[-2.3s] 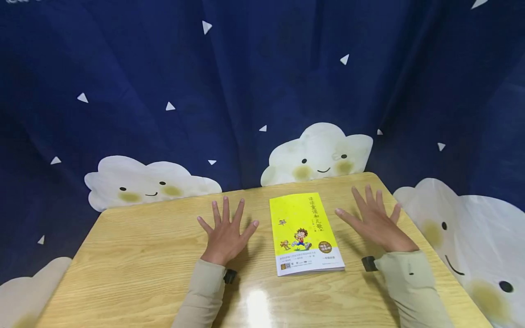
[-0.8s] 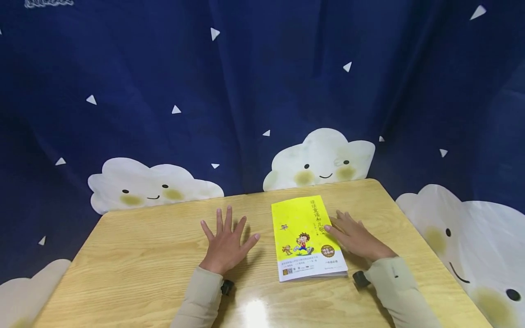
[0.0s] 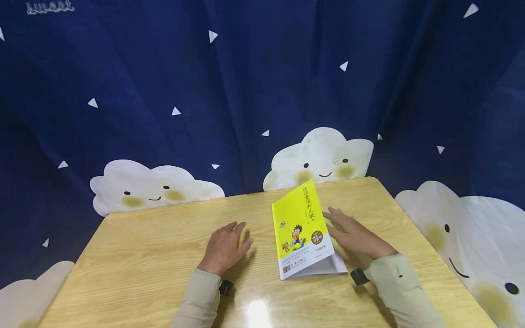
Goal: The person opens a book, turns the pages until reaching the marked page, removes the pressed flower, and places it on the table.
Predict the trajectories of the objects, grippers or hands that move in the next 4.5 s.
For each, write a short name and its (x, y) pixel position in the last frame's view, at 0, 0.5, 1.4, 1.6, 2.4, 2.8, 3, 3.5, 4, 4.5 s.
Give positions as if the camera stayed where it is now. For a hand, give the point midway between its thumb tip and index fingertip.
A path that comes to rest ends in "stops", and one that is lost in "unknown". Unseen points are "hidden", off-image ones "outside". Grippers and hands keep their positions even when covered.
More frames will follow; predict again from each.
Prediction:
yellow children's book: (305, 234) (301, 236) (281, 237) (281, 239) (286, 237) stops
left hand: (251, 232) (238, 227) (220, 212) (226, 215) (262, 246) stops
right hand: (323, 218) (291, 231) (266, 248) (264, 250) (272, 243) (305, 222) (315, 222) stops

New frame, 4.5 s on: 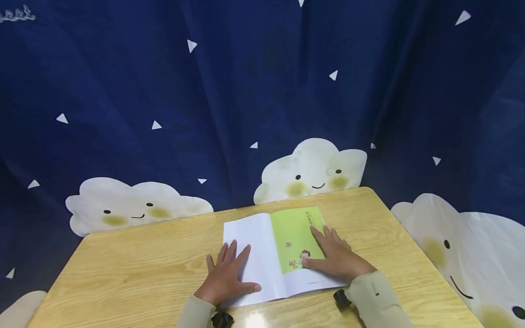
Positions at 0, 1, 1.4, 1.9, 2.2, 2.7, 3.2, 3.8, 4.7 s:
right hand: (310, 242) (309, 243) (308, 241) (308, 240) (306, 238) (315, 225) (332, 214) (324, 215) (291, 245)

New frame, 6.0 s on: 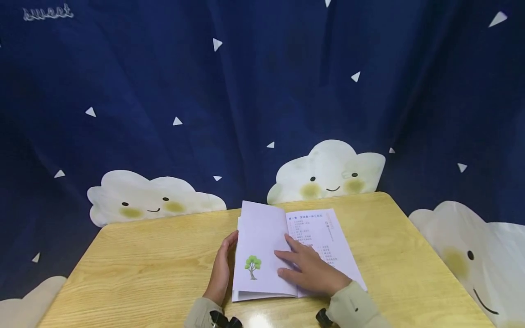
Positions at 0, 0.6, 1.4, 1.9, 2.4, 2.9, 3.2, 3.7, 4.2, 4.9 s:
left hand: (235, 234) (236, 236) (256, 251) (257, 252) (257, 252) (258, 251) (260, 253) (263, 256) stops
right hand: (279, 261) (278, 265) (277, 265) (296, 245) (324, 241) (322, 249) unknown

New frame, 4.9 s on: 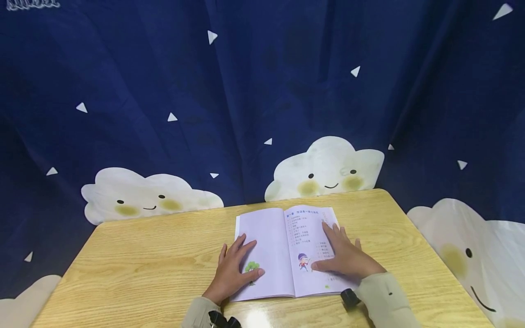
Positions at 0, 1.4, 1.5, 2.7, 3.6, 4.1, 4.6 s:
right hand: (320, 241) (339, 220) (341, 219) (333, 228) (293, 250) (286, 253) (283, 257)

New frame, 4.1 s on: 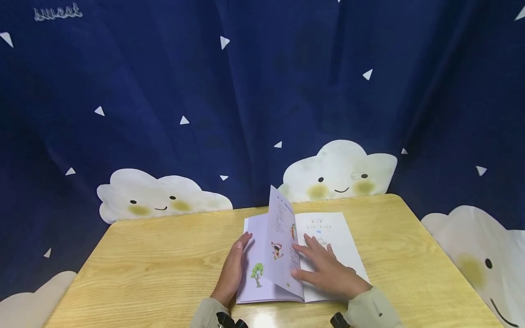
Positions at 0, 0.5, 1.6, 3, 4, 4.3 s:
left hand: (248, 238) (246, 238) (252, 238) (273, 263) unknown
right hand: (295, 257) (291, 261) (287, 265) (321, 239) (332, 245) (332, 246)

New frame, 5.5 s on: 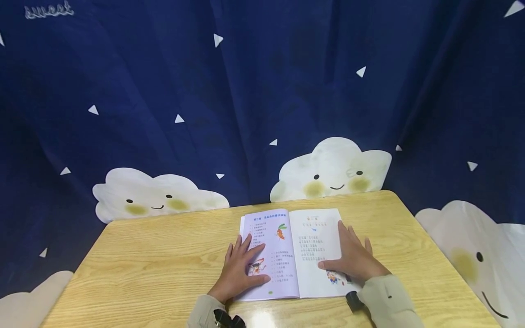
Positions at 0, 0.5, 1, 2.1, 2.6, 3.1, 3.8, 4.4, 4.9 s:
right hand: (331, 241) (330, 240) (330, 233) (343, 221) (343, 216) (312, 236) (294, 246) (287, 251) (279, 258)

